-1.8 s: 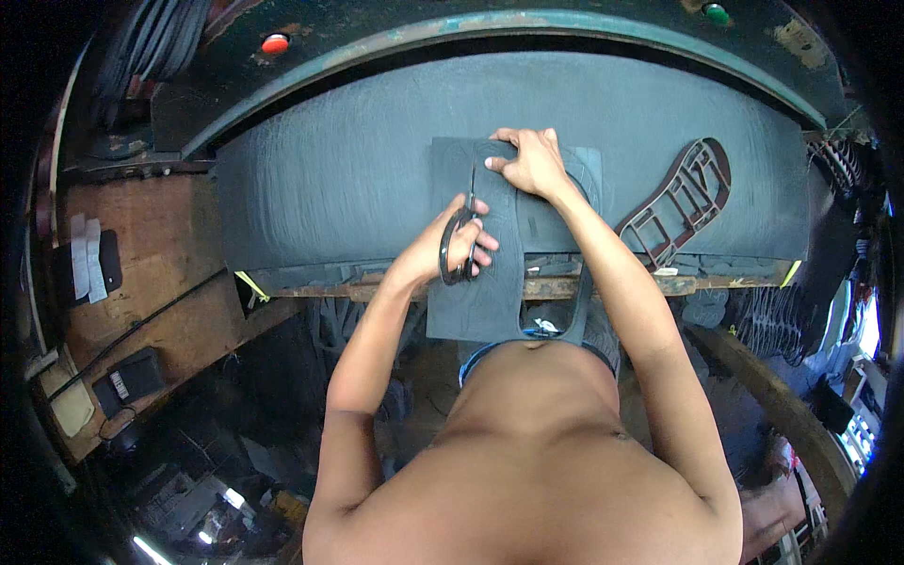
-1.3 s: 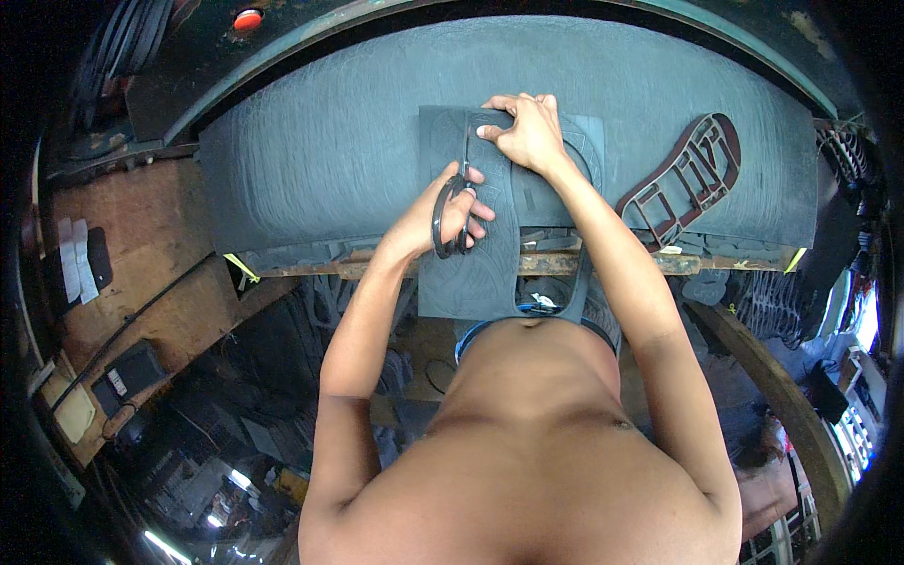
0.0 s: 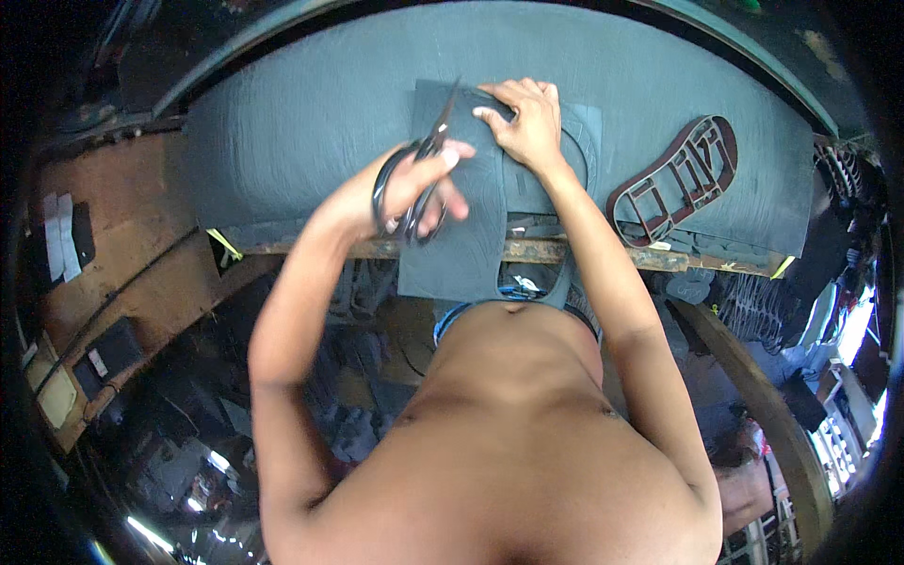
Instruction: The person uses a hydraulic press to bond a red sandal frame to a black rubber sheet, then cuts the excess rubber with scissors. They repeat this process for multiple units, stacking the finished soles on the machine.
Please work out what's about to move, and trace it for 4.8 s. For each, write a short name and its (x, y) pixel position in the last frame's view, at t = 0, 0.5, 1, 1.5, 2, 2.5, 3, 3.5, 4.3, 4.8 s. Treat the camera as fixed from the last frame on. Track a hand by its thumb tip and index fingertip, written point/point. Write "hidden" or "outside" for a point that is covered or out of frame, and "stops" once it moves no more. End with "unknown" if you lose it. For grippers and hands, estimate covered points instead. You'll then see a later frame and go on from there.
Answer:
black-handled scissors: (428, 153) (299, 289) (336, 247) (459, 141) (473, 144) (470, 136) (454, 121) (279, 177) (302, 132) (302, 132)
dark rubber sheet with sole-shaped cutout: (492, 192) (453, 142) (434, 181) (447, 177) (440, 180) (443, 186) (442, 188) (455, 22) (472, 108) (492, 88)
red sole-shaped metal cutting frame: (678, 184) (678, 184) (678, 184) (678, 184) (678, 184) (678, 184) (678, 184) (678, 184) (686, 171) (703, 181)
left hand: (453, 149)/(465, 158) (303, 275)/(309, 249) (343, 245)/(355, 222) (473, 138)/(482, 137) (479, 146)/(491, 139) (478, 139)/(495, 142) (476, 116)/(485, 130) (295, 164)/(291, 154) (387, 162)/(371, 146) (336, 141)/(337, 125)
right hand: (478, 111)/(483, 88) (516, 50)/(519, 30) (508, 293)/(525, 308) (489, 96)/(493, 57) (487, 99)/(489, 75) (488, 98)/(490, 80) (486, 96)/(488, 78) (584, 166)/(582, 142) (640, 165)/(670, 186) (680, 202)/(689, 197)

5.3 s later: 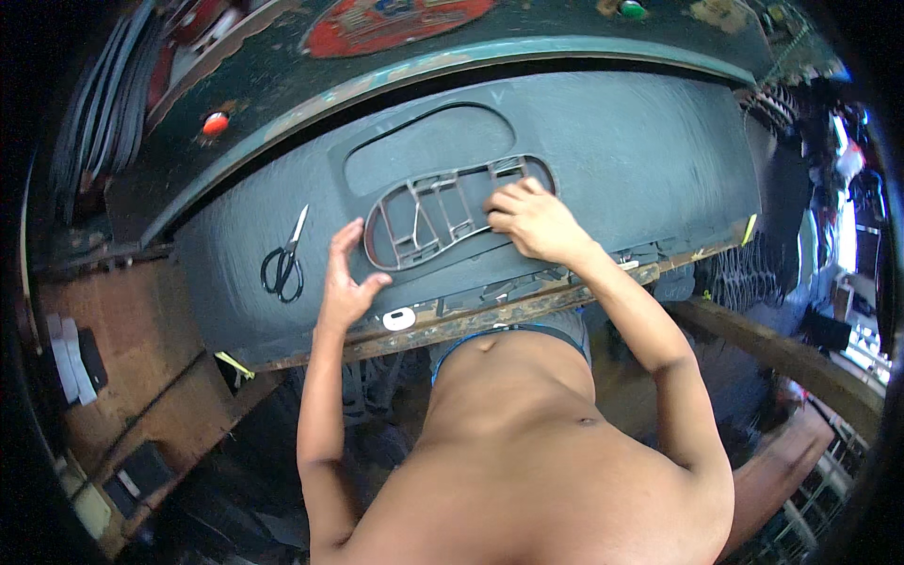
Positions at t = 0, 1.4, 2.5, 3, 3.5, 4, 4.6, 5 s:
dark rubber sheet with sole-shaped cutout: (441, 172) (452, 187) (456, 194) (456, 189) (465, 186) (475, 214) stops
red sole-shaped metal cutting frame: (455, 209) (452, 226) (469, 209) (433, 192) (428, 185) (435, 211) stops
left hand: (389, 274)/(357, 226) (398, 284)/(370, 277) (389, 269)/(367, 253) (343, 200)/(336, 184) (401, 235)/(392, 219) (274, 202)/(283, 189) (198, 186)/(176, 206) (233, 168)/(197, 169)
right hand: (508, 230)/(501, 223) (520, 253)/(554, 195) (541, 254)/(567, 206) (510, 305)/(497, 273) (503, 266)/(507, 229) (569, 99)/(587, 70) (655, 41)/(703, 27) (647, 55)/(676, 32)

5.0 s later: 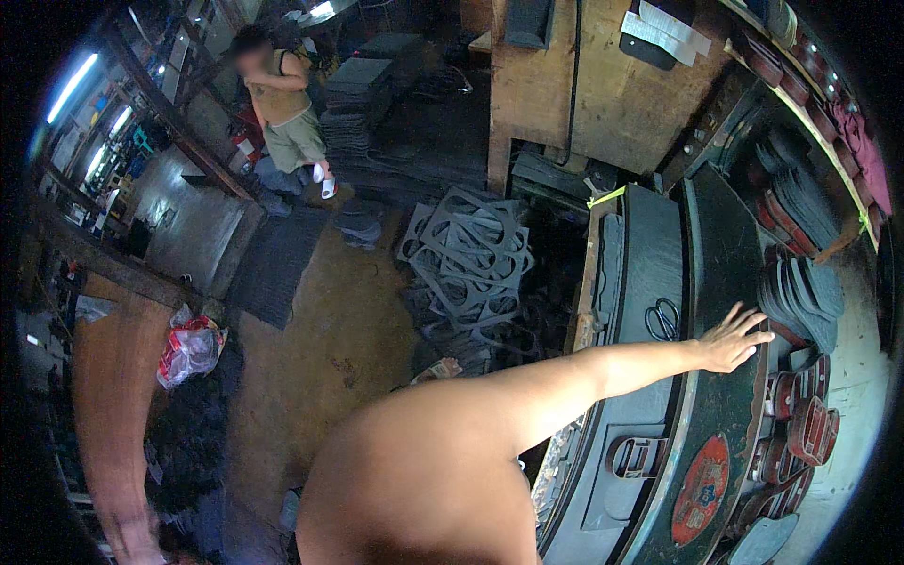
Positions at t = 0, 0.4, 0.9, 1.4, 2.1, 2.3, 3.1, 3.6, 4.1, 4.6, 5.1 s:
left hand: (752, 355)/(770, 338) (757, 353)/(768, 338) (752, 358)/(765, 347) (748, 357)/(770, 348) (756, 347)/(771, 332) (758, 355)/(772, 336) (725, 335)/(744, 315) (717, 322)/(732, 308) (721, 331)/(740, 318) stops

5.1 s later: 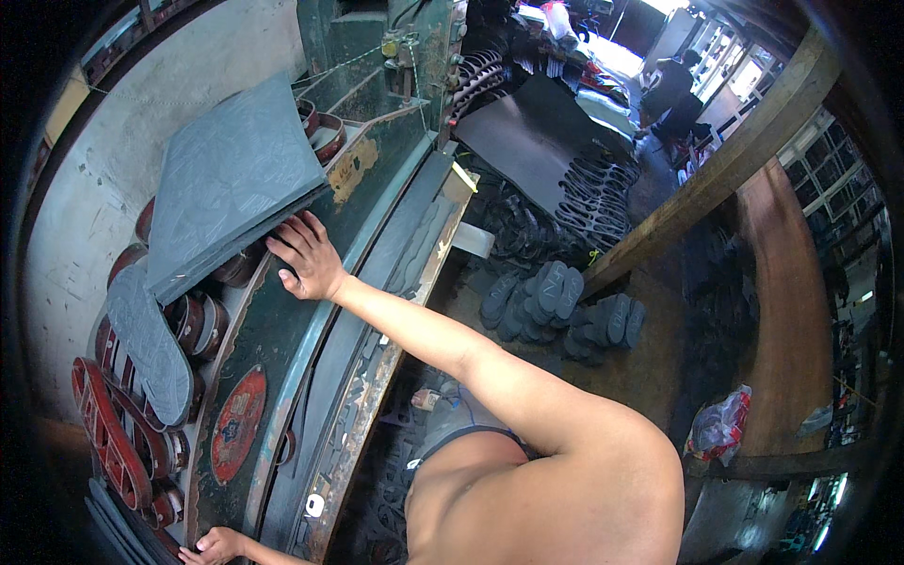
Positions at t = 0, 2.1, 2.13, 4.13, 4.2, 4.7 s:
dark rubber sheet with sole-shaped cutout: (302, 417) (302, 417) (302, 417) (302, 417) (302, 417) (322, 450)
red sole-shaped metal cutting frame: (287, 446) (287, 446) (287, 446) (287, 446) (287, 446) (308, 475)
left hand: (197, 548)/(179, 545) (305, 530)/(298, 528) (304, 528)/(297, 527) (334, 522)/(335, 524) (343, 520)/(345, 522) (353, 516)/(355, 511)
right hand: (279, 275)/(269, 241) (363, 428)/(346, 402) (362, 428)/(345, 401) (351, 442)/(313, 421) (339, 453)/(286, 431) (377, 494)/(329, 461)

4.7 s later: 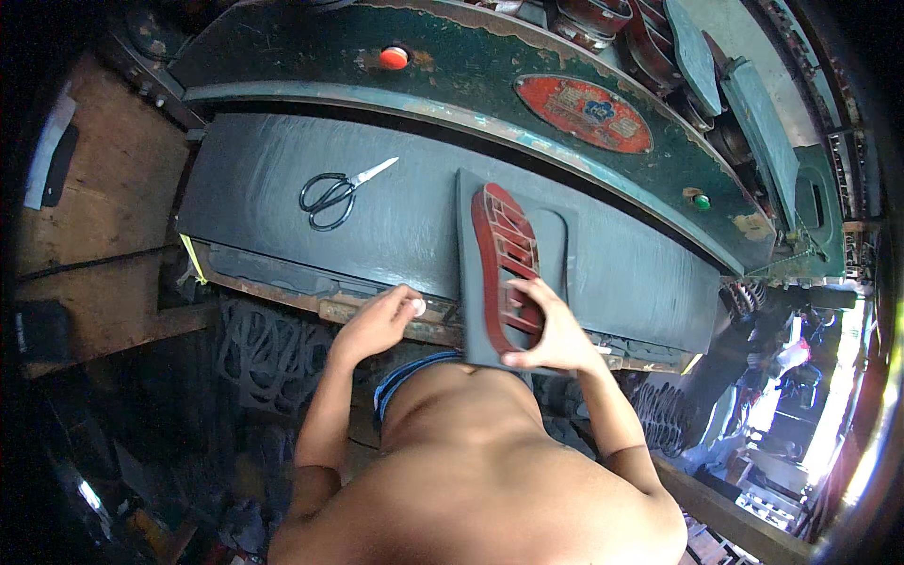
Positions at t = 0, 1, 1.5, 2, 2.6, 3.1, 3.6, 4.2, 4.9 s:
dark rubber sheet with sole-shaped cutout: (518, 268) (566, 309) (518, 278) (488, 219) (508, 201) stops
red sole-shaped metal cutting frame: (508, 268) (505, 272) (503, 274) (465, 199) (477, 186) stops
left hand: (415, 304)/(415, 300) (425, 321)/(422, 309) (437, 284)/(474, 284) (405, 242)/(397, 223) (347, 36)/(315, 14) (341, 31)/(296, 19) (377, 53)/(365, 25) (381, 32)/outside (392, 41)/(398, 5)
right hand: (509, 360)/(515, 283) (594, 354)/(617, 313) (484, 387)/(489, 306) (444, 286)/(447, 219) (707, 176)/(742, 178) (704, 173)/(738, 171) (706, 171)/(736, 167) (709, 176)/(739, 172) (721, 190)/(743, 180)

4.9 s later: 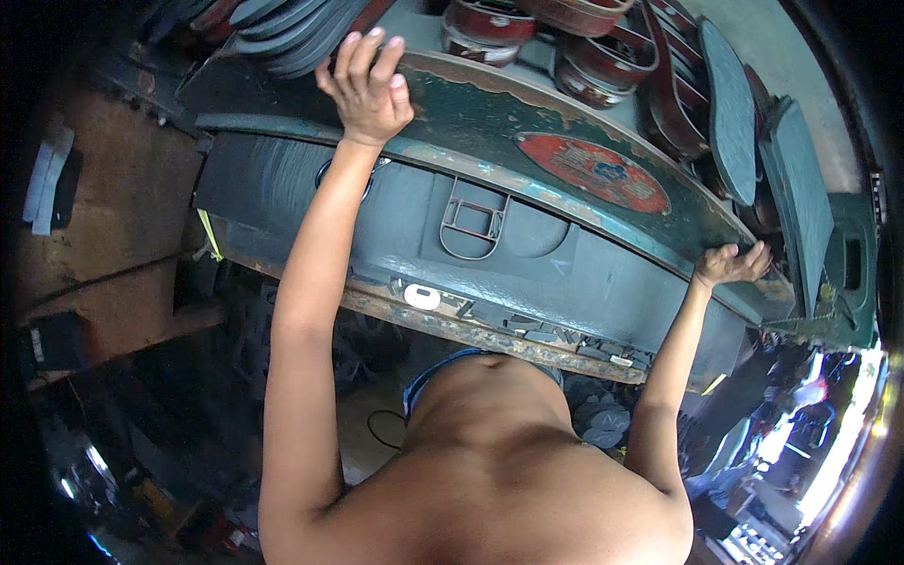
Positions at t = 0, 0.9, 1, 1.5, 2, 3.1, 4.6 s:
left hand: (399, 76)/(402, 40) (392, 67)/(394, 40) (390, 66)/(390, 39) (383, 77)/(377, 49) (370, 86)/(363, 58) (392, 289)/(388, 271) (410, 298)/(401, 292)
right hand: (735, 246)/(761, 240) (739, 255)/(766, 251) (739, 255)/(766, 251) (726, 259)/(752, 249) (725, 258)/(752, 248) (538, 358)/(556, 333) (528, 360)/(548, 332)

